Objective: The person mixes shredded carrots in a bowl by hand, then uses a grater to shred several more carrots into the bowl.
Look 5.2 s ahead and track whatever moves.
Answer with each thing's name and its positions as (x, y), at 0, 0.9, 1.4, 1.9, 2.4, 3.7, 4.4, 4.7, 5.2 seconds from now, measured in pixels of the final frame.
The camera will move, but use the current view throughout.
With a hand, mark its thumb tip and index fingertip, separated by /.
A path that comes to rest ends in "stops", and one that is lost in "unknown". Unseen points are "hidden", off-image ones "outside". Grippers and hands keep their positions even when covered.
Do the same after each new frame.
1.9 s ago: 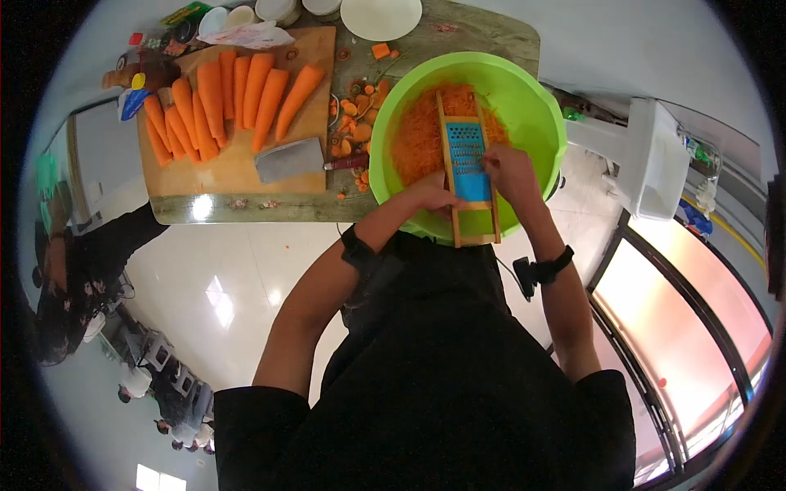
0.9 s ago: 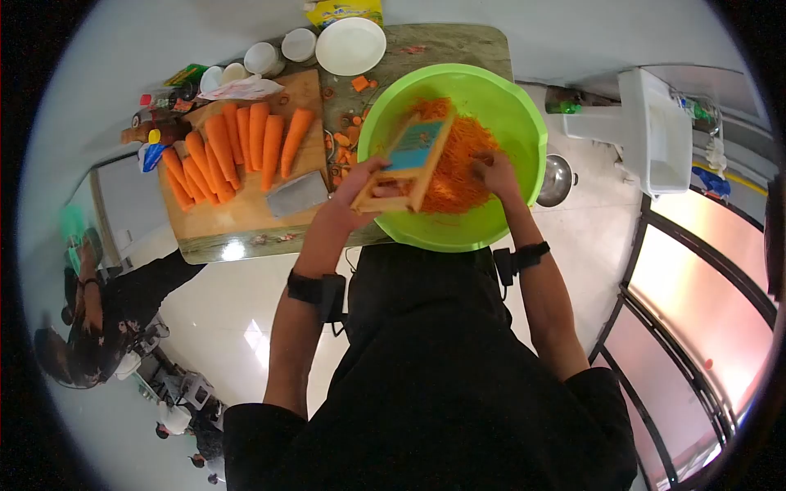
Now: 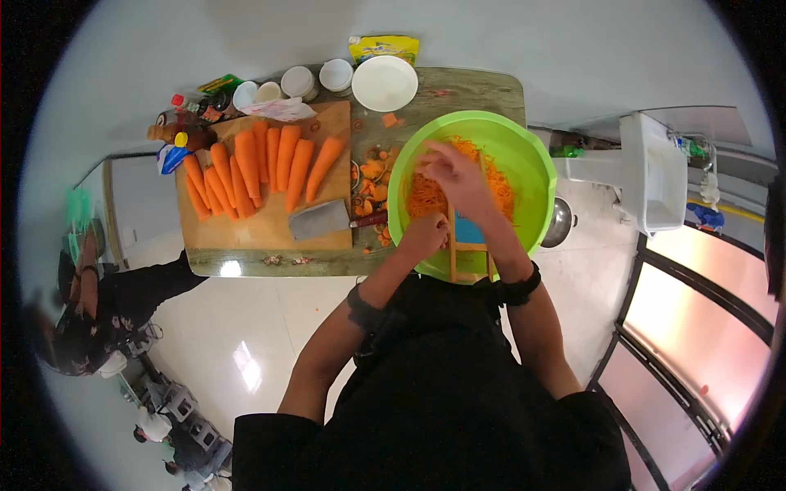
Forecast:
wooden grater with blue plate: (469, 230) (525, 209) (532, 207) (515, 200) (500, 197) (476, 170) (474, 181) (499, 175) (543, 173)
left hand: (447, 228)/(447, 234) (450, 230)/(453, 193) (449, 203)/(444, 184) (450, 214)/(437, 186) (451, 225)/(450, 194) (422, 196)/(403, 186) (424, 210)/(411, 183) (430, 194)/(418, 164) (437, 202)/(428, 173)
right hand: (427, 170)/(420, 154) (564, 230)/(552, 217) (571, 222)/(567, 213) (557, 222)/(558, 211) (545, 205)/(553, 200) (528, 158)/(534, 162) (530, 193)/(543, 194) (554, 175)/(561, 180) (583, 191)/(590, 199)

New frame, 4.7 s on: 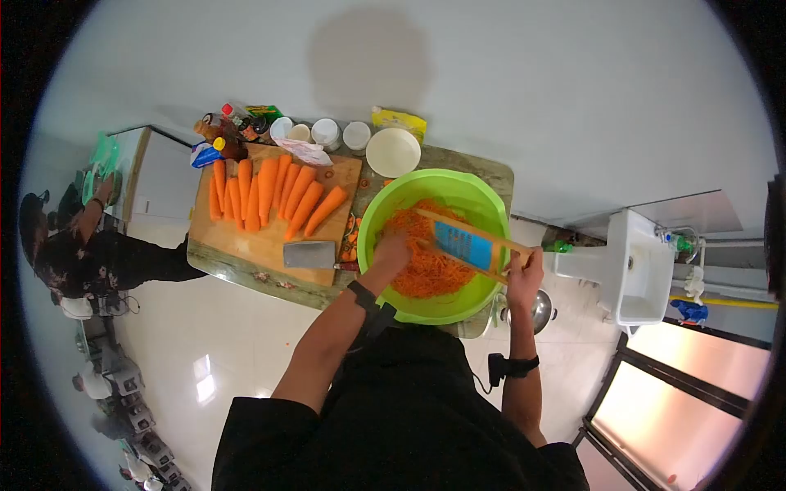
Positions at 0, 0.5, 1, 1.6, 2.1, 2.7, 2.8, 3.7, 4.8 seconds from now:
wooden grater with blue plate: (465, 247) (503, 248) (514, 241) (499, 244) (500, 246) (500, 238) (498, 237) (466, 245) (441, 255)
left hand: (408, 256)/(405, 228) (414, 266)/(414, 239) (441, 254)/(449, 239) (411, 263)/(423, 246) (421, 245)/(422, 215) (438, 226)/(436, 204) (440, 236)/(438, 216) (428, 255)/(420, 240) (415, 270)/(413, 266)
right hand: (515, 253)/(521, 259) (538, 269)/(544, 277) (556, 269)/(560, 274) (541, 265)/(543, 270) (535, 269)/(539, 274) (536, 269)/(541, 271) (546, 268)/(547, 272) (520, 276)/(511, 282) (448, 305)/(461, 313)

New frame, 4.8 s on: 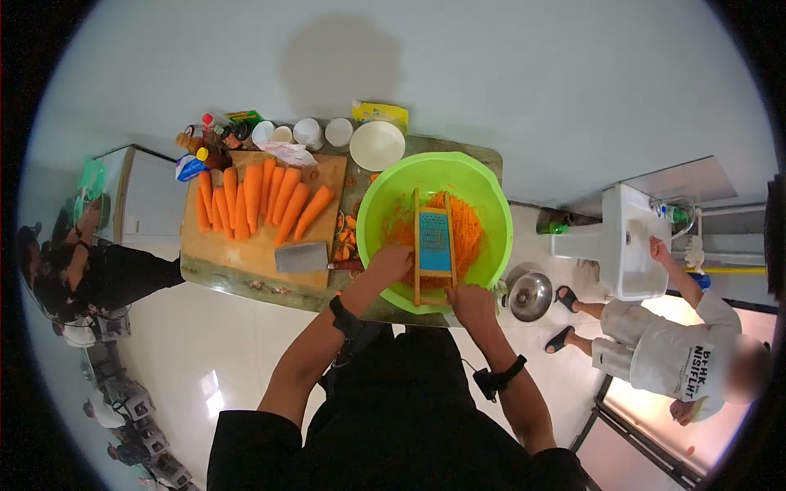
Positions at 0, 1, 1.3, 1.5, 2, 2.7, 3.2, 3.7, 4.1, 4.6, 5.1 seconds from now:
whole peeled carrot: (314, 210) (314, 210) (314, 210) (314, 210) (314, 210) (319, 206) (346, 203) (403, 252) (445, 256) (475, 279) (458, 270)
left hand: (410, 262)/(408, 259) (330, 226)/(330, 227) (324, 210)/(319, 213) (358, 201)/(353, 202) (414, 231)/(419, 223) (322, 214)/(312, 198) (345, 215)/(340, 193) (398, 259)/(413, 244) (435, 279)/(445, 265) (437, 265)/(434, 251) (439, 273)/(439, 273)
right hand: (447, 294)/(461, 302) (469, 290)/(472, 282) (466, 289)/(471, 283) (468, 285)/(473, 280) (468, 282)/(472, 278) (470, 281)/(474, 276) (440, 267)/(445, 262) (399, 279)/(422, 246) (437, 281)/(453, 255) (476, 289)/(474, 266) (457, 276)/(453, 260)

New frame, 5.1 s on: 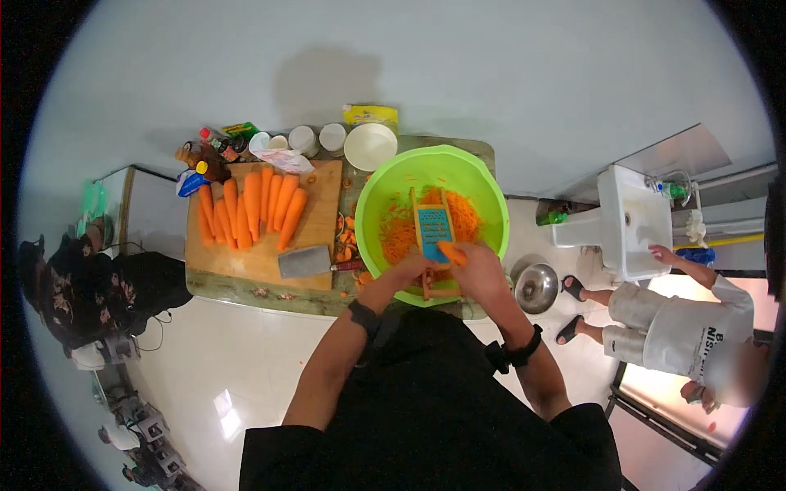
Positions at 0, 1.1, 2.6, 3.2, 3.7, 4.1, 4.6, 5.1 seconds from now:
whole peeled carrot: (457, 257) (443, 225) (451, 248) (442, 249) (448, 257) (444, 216) (448, 262) (445, 228)
left hand: (440, 265)/(439, 265) (442, 259)/(441, 254) (439, 263)/(418, 231) (443, 264)/(417, 229) (440, 271)/(414, 233) (438, 270)/(419, 233) (440, 268)/(415, 231) (448, 267)/(444, 246)
right hand: (456, 263)/(451, 248) (442, 231)/(442, 218) (452, 261)/(446, 243) (452, 266)/(442, 243) (453, 266)/(445, 248) (450, 222)/(448, 208) (451, 280)/(449, 258) (449, 242)/(443, 221)

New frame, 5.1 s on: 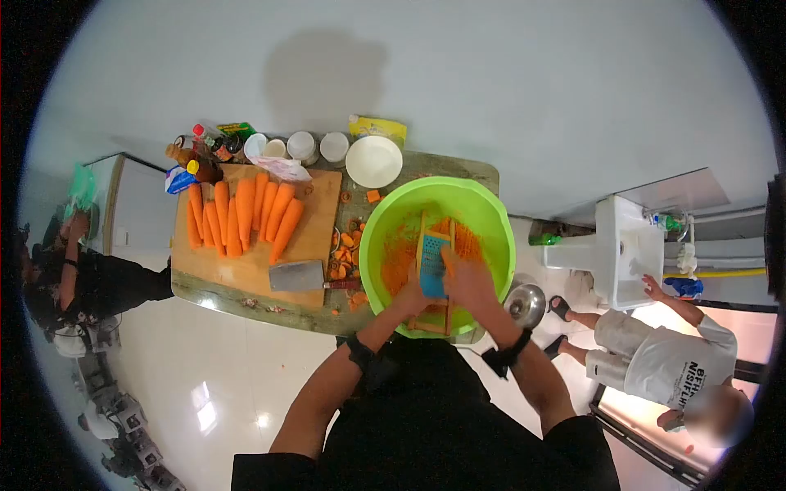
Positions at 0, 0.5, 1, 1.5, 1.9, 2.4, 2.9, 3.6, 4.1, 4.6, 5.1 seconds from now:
wooden grater with blue plate: (434, 269) (434, 268) (436, 270) (421, 246) stops
whole peeled carrot: (450, 260) (453, 282) (447, 296) (431, 258) (425, 217) (441, 270) (437, 260) (430, 249) (437, 265) (431, 220) (438, 272)
left hand: (445, 295)/(442, 272) (441, 299)/(417, 255) (445, 304)/(427, 258) (432, 270)/(415, 236) (433, 274)/(411, 237) (434, 281)/(404, 241) (431, 276)/(402, 239) (433, 278)/(402, 243) (429, 276)/(399, 240) (430, 279)/(407, 243) (429, 279)/(400, 242)
right hand: (450, 272)/(446, 250) (456, 296)/(449, 271) (450, 311)/(443, 282) (431, 274)/(432, 255) (423, 228)/(425, 218) (443, 285)/(440, 257) (438, 274)/(435, 253) (434, 267)/(428, 239) (440, 277)/(430, 260) (430, 225)/(435, 219) (441, 282)/(434, 270)

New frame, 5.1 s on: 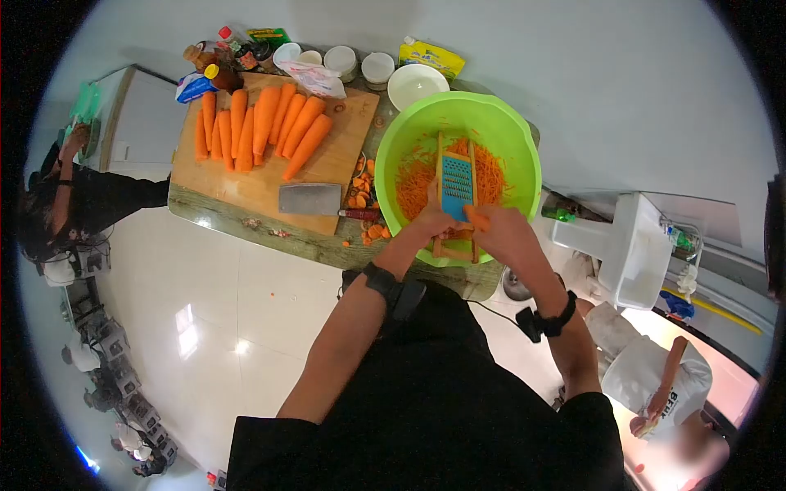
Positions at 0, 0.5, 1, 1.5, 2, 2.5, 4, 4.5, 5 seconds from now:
whole peeled carrot: (478, 218) (471, 180) (470, 189) (473, 201) (467, 156) (474, 211) (474, 200) (463, 160) (472, 225)
right hand: (479, 230)/(473, 216) (472, 188)/(473, 181) (472, 198)/(469, 191) (470, 212)/(465, 196) (466, 159)/(472, 156) (473, 225)/(471, 210) (473, 209)/(472, 194) (459, 168)/(463, 164) (470, 237)/(468, 218)

